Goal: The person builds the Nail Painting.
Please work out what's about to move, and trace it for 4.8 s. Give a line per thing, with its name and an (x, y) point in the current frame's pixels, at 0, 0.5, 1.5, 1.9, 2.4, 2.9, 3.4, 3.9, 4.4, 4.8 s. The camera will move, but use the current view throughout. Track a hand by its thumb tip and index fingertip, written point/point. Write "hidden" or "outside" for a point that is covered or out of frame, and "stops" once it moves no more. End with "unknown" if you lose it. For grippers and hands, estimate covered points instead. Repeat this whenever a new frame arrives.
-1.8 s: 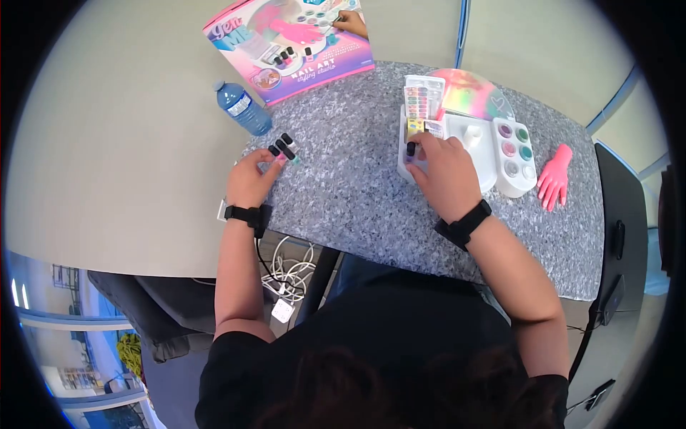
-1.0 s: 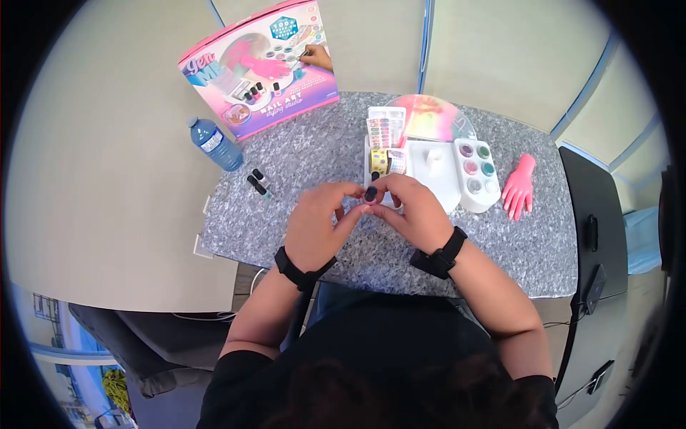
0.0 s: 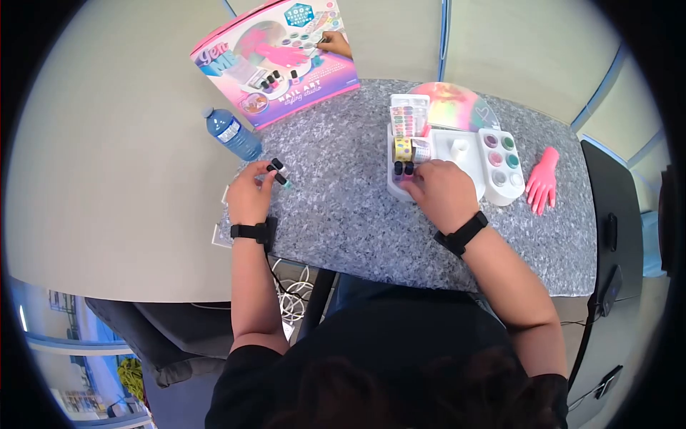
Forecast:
light pink nail polish bottle: (273, 169) (251, 159) (413, 184) (423, 172) (431, 172) stops
white nail polish bottle: (280, 167) (280, 167) (280, 167) (280, 167) (275, 163) (411, 193) (436, 171) (429, 170) (447, 175) (447, 175)
green nail polish bottle: (283, 180) (283, 180) (283, 180) (283, 180) (283, 180) (283, 180) (283, 180) (293, 170) (404, 169) (417, 173)
left hand: (272, 170)/(266, 163) (250, 159)/(243, 152) (399, 195)/(401, 173) (299, 166)/(274, 139) (282, 159)/(270, 155) (407, 199)/(399, 187) (316, 178)/(293, 154) (290, 175)/(281, 170) (391, 172)/(388, 159) (403, 181)/(403, 166)
right hand: (408, 182)/(421, 178) (412, 174)/(414, 159) (418, 194)/(419, 177) (427, 178)/(430, 166) (432, 184)/(441, 158) (414, 202)/(415, 178) (438, 183)/(441, 170) (431, 179)/(434, 162) (487, 194)/(493, 174) (516, 199)/(522, 183)

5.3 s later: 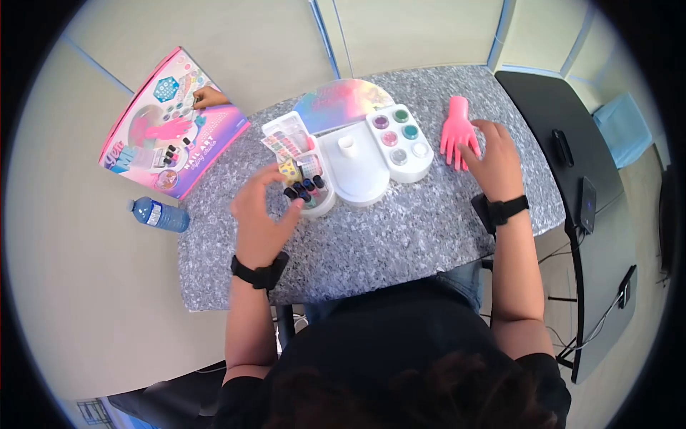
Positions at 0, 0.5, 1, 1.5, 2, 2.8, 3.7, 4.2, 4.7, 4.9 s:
pink practice hand: (458, 131) (456, 126) (406, 122) (363, 141) (361, 138) (361, 147) (370, 152) stops
holographic semicircular backdrop: (342, 104) (342, 104) (342, 104) (342, 104) (342, 104) (342, 104) (342, 104) (340, 88) (340, 86) (344, 95)
left hand: (295, 202)/(285, 180) (276, 187)/(266, 163) (282, 199)/(289, 174) (282, 199)/(291, 176) (287, 199)/(291, 173) (295, 199)/(293, 166) (274, 115)/(279, 116) (283, 119)/(289, 115) (281, 125)/(286, 116) (284, 139)/(291, 129)
right hand: (463, 144)/(474, 121) (446, 158)/(446, 125) (424, 142)/(404, 101) (375, 177)/(350, 145) (371, 174)/(349, 144) (369, 178)/(350, 151) (428, 64)/(406, 80) (411, 75)/(397, 87) (406, 94)/(397, 89) (407, 97)/(397, 96)

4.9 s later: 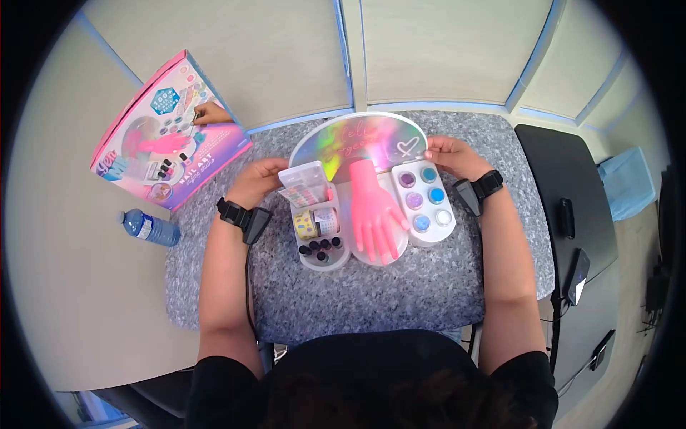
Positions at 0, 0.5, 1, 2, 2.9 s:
left hand: (286, 174)/(295, 163) (289, 181)/(296, 176) (268, 194)/(277, 180) (241, 186)/(258, 172) (234, 193)/(257, 188)
right hand: (423, 150)/(413, 146) (424, 153)/(413, 155) (456, 151)/(436, 147) (485, 171)/(467, 159) (483, 170)/(469, 164)

